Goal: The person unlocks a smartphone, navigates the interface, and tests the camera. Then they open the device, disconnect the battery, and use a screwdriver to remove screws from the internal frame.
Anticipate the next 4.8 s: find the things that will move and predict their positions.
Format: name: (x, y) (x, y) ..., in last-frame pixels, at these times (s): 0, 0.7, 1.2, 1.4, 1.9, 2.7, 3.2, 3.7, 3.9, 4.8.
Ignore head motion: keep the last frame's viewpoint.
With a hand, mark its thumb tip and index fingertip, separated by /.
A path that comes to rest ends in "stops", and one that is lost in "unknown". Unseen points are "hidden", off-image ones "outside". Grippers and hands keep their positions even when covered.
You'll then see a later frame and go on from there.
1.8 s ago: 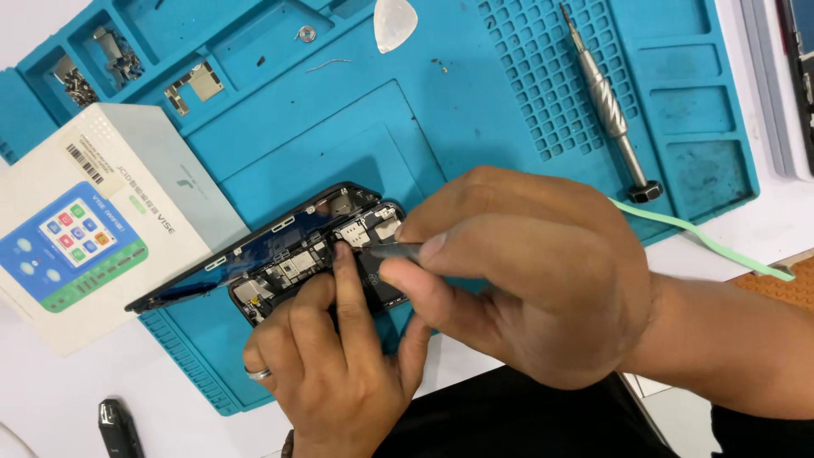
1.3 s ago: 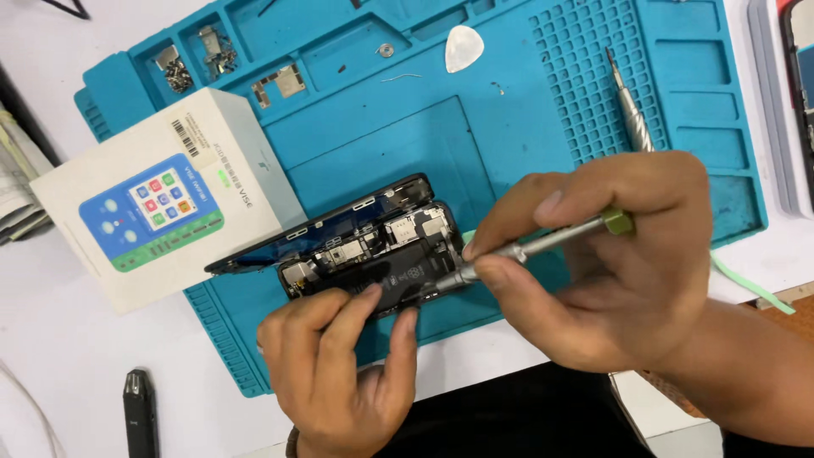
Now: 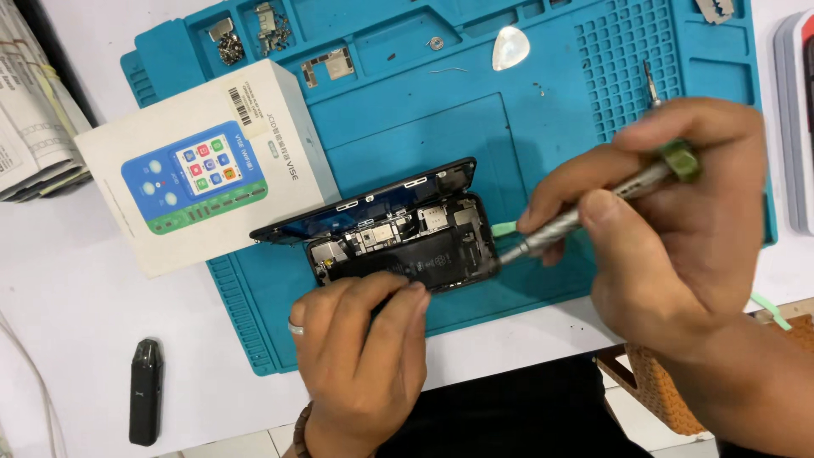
silver screwdriver with green cap: (588, 214) (543, 279) (478, 275) (457, 268) (448, 240) (470, 227) (492, 233) (493, 238) (493, 238) (619, 270)
left hand: (421, 304)/(421, 300) (420, 297)/(418, 309) (404, 295)/(406, 307) (390, 303)/(397, 311) (409, 300)/(400, 315) (429, 303)/(417, 306) (425, 300)/(424, 303) (427, 292)/(419, 305) (431, 296)/(420, 308) (313, 360)/(357, 352)
right hand: (600, 199)/(636, 161) (524, 232)/(514, 254) (462, 233)/(451, 255) (459, 231)/(437, 254) (443, 215)/(442, 241) (454, 230)/(464, 255) (473, 247)/(477, 262) (475, 250)/(476, 266) (476, 249)/(473, 265) (721, 245)/(684, 230)

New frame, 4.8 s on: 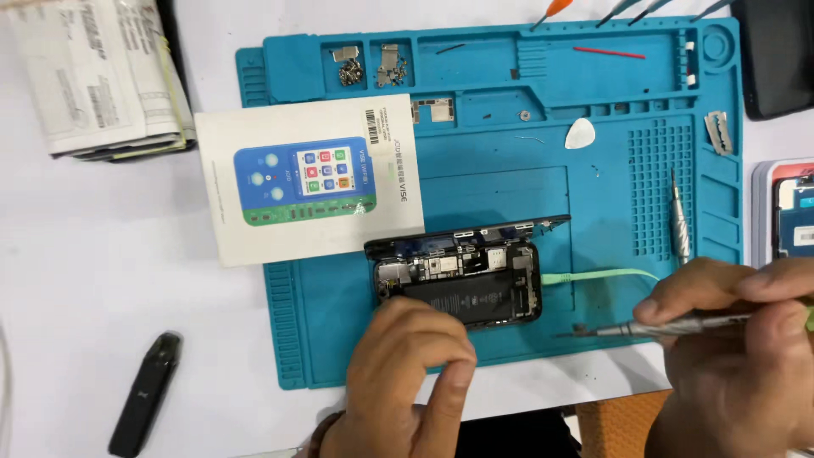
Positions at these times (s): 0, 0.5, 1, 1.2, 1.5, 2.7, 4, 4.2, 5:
silver screwdriver with green cap: (693, 326) (651, 380) (649, 402) (648, 410) (642, 438) (587, 440) (579, 299) (599, 290) (595, 259)
left hand: (462, 367)/(474, 367) (490, 415)/(488, 409) (489, 431)/(489, 419) (476, 418)/(480, 410) (469, 402)/(473, 393) (457, 383)/(464, 373) (496, 358)/(478, 314) (509, 357)/(475, 308) (552, 357)/(501, 289)
right hand: (789, 316)/(748, 302) (645, 393)/(731, 365) (634, 415)/(726, 396) (632, 421)/(736, 415) (626, 449)/outside outside (550, 300)/(620, 299) (574, 285)/(641, 291) (559, 261)/(582, 261)

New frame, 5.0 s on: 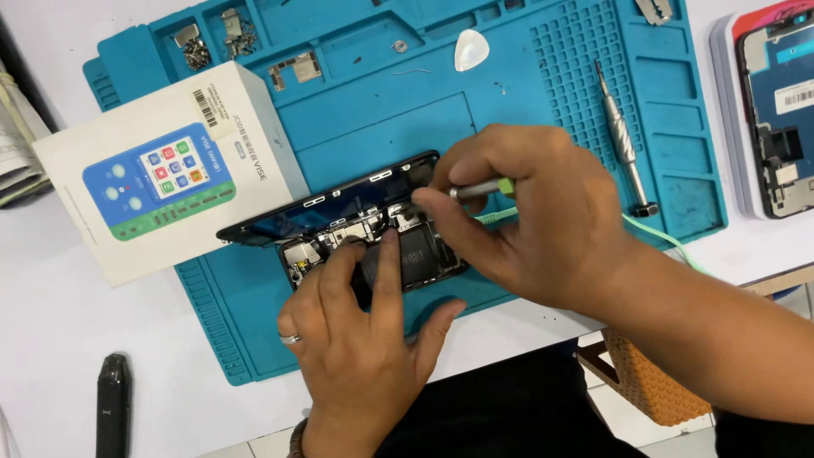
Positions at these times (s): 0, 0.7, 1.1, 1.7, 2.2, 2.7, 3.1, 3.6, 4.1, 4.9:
silver screwdriver with green cap: (466, 192) (453, 192) (448, 194) (440, 207) hidden hidden hidden hidden hidden (514, 240)
left hand: (463, 310)/(392, 248) (460, 305)/(390, 246) (458, 305)/(389, 246) (458, 303)/(388, 244) (460, 305)/(388, 249) (451, 305)/(388, 243) (449, 310)/(388, 242) (455, 305)/(386, 248) (446, 309)/(387, 249) (450, 316)/(393, 257)
right hand: (423, 204)/(453, 198) (411, 202)/(442, 202) (406, 202)/(436, 202) (398, 212)/(433, 213) (413, 217)/(406, 222) (427, 208)/(417, 228) (416, 212)/(413, 229) (374, 219)/(427, 239) (384, 234)/(403, 218) (470, 250)/(516, 261)

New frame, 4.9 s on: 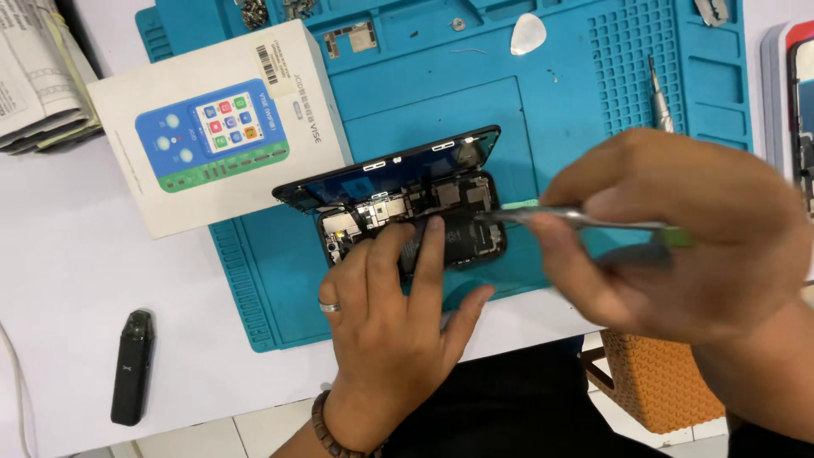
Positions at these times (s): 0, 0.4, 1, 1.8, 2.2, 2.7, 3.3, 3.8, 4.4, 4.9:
silver screwdriver with green cap: (579, 219) (711, 85) (662, 52) (506, 48) (677, 99) (540, 290) (528, 293) stops
left hand: (491, 295)/(438, 233) (438, 341)/(409, 301) (437, 342)/(412, 305) (438, 345)/(410, 308) (410, 356)/(382, 319) (409, 372)/(407, 342) (420, 360)/(420, 339) (418, 349)/(420, 340) (414, 344)/(417, 340) (418, 342)/(416, 338)
right hand: (532, 226)/(578, 240) (728, 74)/(709, 65) (649, 59)/(741, 34) (503, 70)/(548, 40) (671, 104)/(779, 66) (561, 294)/(594, 271) (546, 298)/(586, 279) stops

